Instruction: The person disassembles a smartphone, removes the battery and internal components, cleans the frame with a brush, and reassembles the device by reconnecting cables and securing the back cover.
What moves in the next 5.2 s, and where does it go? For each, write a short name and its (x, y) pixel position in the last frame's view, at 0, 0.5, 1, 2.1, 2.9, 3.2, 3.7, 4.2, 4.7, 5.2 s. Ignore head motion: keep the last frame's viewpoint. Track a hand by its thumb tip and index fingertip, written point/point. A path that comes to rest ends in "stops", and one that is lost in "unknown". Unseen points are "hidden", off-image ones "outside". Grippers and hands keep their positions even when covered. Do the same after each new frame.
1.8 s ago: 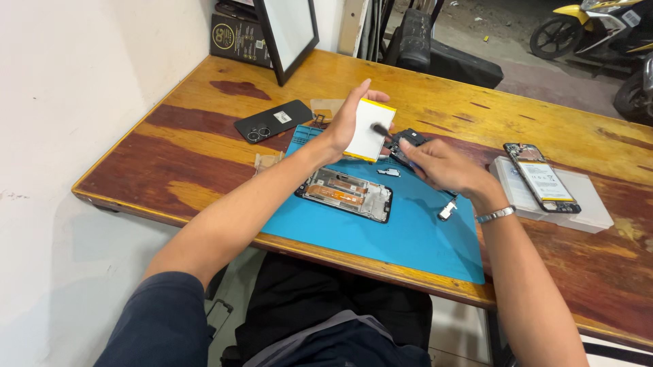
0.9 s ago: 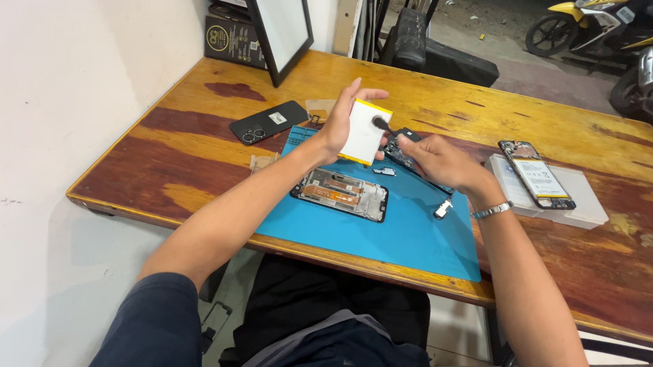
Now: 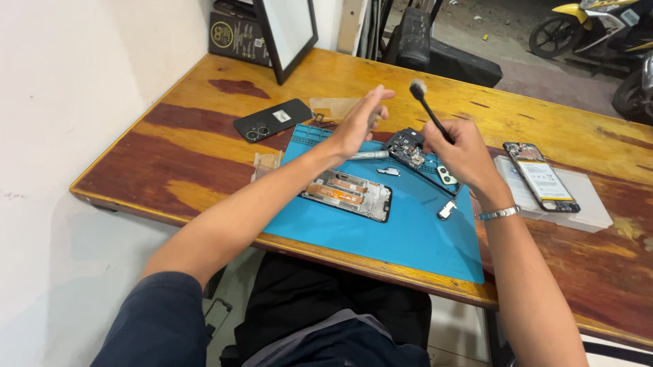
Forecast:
white battery with yellow edges: (373, 118) (401, 136) (408, 169) stops
black cleaning brush: (439, 124) (438, 121) (429, 153) (420, 174) (398, 191) (415, 183) (395, 187) (398, 195) (412, 180) (401, 191)
left hand: (379, 87)/(397, 91) (393, 110)/(388, 111) (386, 165)/(391, 148) (363, 195)/(353, 179) (348, 196)/(356, 177) (349, 198)/(360, 176) (348, 198)/(360, 177) (349, 197)/(360, 176) (349, 197)/(359, 176) (355, 197)/(360, 178)
right hand: (422, 125)/(426, 149) (418, 133)/(429, 150) (420, 164)/(428, 169) (416, 169)/(441, 184) (391, 189)/(416, 201) (407, 179)/(439, 194) (389, 184)/(412, 197) (393, 196)/(416, 199) (408, 183)/(432, 187) (398, 193)/(424, 193)

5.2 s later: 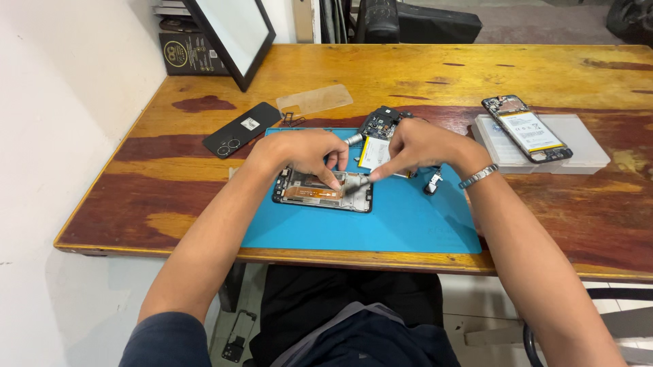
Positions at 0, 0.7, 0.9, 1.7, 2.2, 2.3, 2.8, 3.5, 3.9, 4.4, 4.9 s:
black cleaning brush: (382, 175) (396, 160) (386, 186) (376, 174) (382, 183) (378, 186) (392, 157) (403, 145) (409, 177) stops
phone frame with metal plate: (322, 191) (322, 191) (322, 191) (322, 191) (322, 191) (322, 191) (322, 191) (326, 193) (338, 184) (338, 189) (330, 197)
left hand: (336, 192)/(338, 171) (334, 191)/(336, 171) (335, 191)/(339, 170) (335, 191)/(338, 170) (335, 192)/(337, 172) (336, 192)/(339, 171) (335, 192)/(338, 172) (336, 222)/(340, 173) (353, 207)/(359, 159) (345, 216)/(360, 164) (339, 225)/(355, 179)
right hand: (377, 180)/(404, 173) (395, 164)/(434, 163) (384, 189)/(417, 184) (377, 175)/(413, 178) (384, 184)/(423, 178) (380, 186)/(413, 183) (391, 161)/(428, 158) (409, 130)/(420, 132) (383, 134)/(405, 131) (385, 121)/(404, 117) (399, 106)/(420, 107)

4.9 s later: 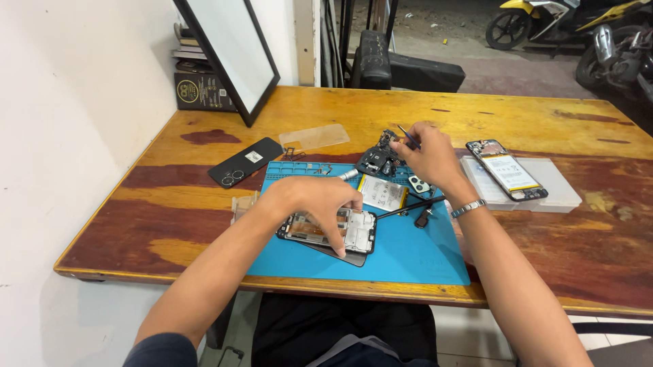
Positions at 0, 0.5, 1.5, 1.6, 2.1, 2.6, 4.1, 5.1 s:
black cleaning brush: (406, 208) (406, 208) (406, 208) (406, 208) (406, 208) (386, 220) (370, 218) (370, 218)
phone frame with metal plate: (328, 227) (321, 235) (299, 123) (296, 123) (291, 133) (299, 136) (326, 168) (339, 171)
black motherboard: (380, 158) (380, 159) (377, 166) (376, 167) (361, 170) stops
thin pry tool: (407, 134) (402, 137) hidden hidden hidden hidden hidden (359, 135)
left hand: (336, 254)/(352, 211) (322, 263)/(351, 220) (277, 102)/(335, 103) (275, 95)/(332, 102) (258, 95)/(317, 103) (260, 99)/(317, 106) (306, 118)/(340, 116) (333, 130)/(353, 119)
right hand: (392, 147)/(411, 147) (387, 150)/(403, 145) (383, 174)/(398, 174) (385, 174)/(399, 173) (385, 190)/(384, 181) (405, 224)/(402, 213) (385, 169)/(392, 167) (362, 144)/(358, 131)

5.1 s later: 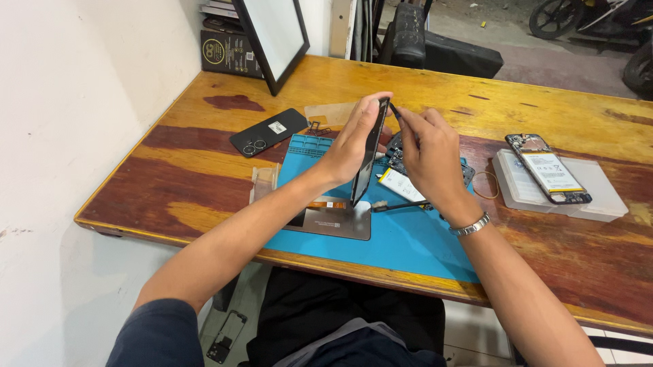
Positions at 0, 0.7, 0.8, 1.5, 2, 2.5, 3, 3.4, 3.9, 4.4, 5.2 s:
thin pry tool: (398, 114) (390, 129) (390, 136) (378, 176) (375, 188) (397, 125) (404, 119) (403, 119) (404, 120) (402, 122) (382, 158)
left hand: (371, 106)/(391, 96) (383, 110)/(386, 96) (383, 110)/(386, 96) (373, 107)/(382, 97) (386, 120)/(389, 96) (381, 118)/(392, 99) (387, 124)/(396, 99) (387, 125)/(395, 98) (388, 126)/(396, 101) (388, 123)/(397, 100) (365, 109)/(378, 100)
right hand: (400, 124)/(397, 110) (399, 141)/(386, 123) (398, 152)/(384, 140) (386, 183)/(373, 175) (389, 192)/(372, 187) (398, 133)/(394, 113) (404, 128)/(401, 105) (404, 129)/(401, 106) (406, 130)/(403, 107) (404, 132)/(399, 108) (389, 164)/(376, 152)

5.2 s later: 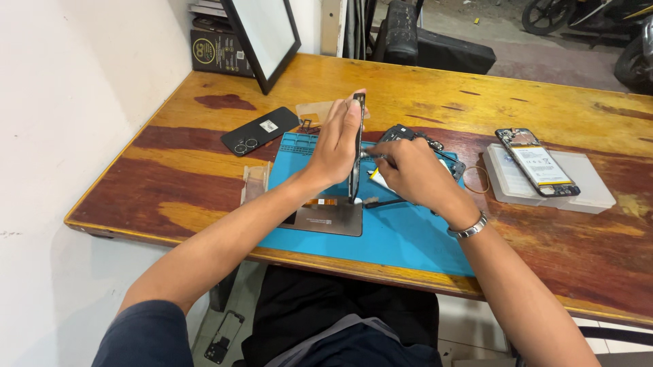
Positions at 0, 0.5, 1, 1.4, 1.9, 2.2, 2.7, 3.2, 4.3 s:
thin pry tool: (371, 154) (372, 170) (376, 185) (370, 120) (377, 116) (376, 118) (370, 124) (359, 145) (343, 179)
left hand: (353, 105)/(367, 96) (353, 107)/(365, 92) (351, 97)/(382, 104) (344, 100)/(387, 95) (354, 109)/(396, 100) (354, 108)/(396, 100) (356, 112)/(402, 106) (353, 109)/(395, 103) (344, 99)/(387, 99)
right hand: (378, 160)/(366, 148) (382, 179)/(366, 169) (388, 192)/(374, 184) (375, 129)/(370, 120) (380, 123)/(373, 127) (381, 124)/(372, 129) (377, 133)/(368, 132) (368, 153)/(365, 152) (348, 183)/(348, 183)

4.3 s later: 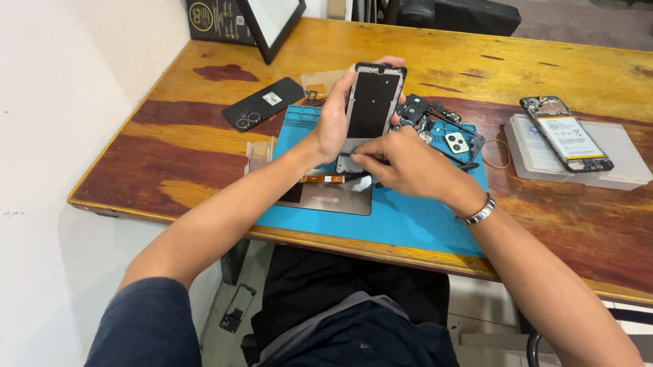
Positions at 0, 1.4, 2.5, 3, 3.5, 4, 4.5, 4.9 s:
thin pry tool: (351, 155) (348, 171) (370, 173) (370, 173) (370, 172) (346, 172) (357, 173) (380, 172)
right hand: (356, 160)/(356, 160) (356, 174)/(356, 174) (380, 177)/(381, 173) (382, 180)/(380, 173) (383, 178)/(381, 172) (354, 179)/(360, 180) (367, 178)/(372, 177) (389, 177)/(398, 175)

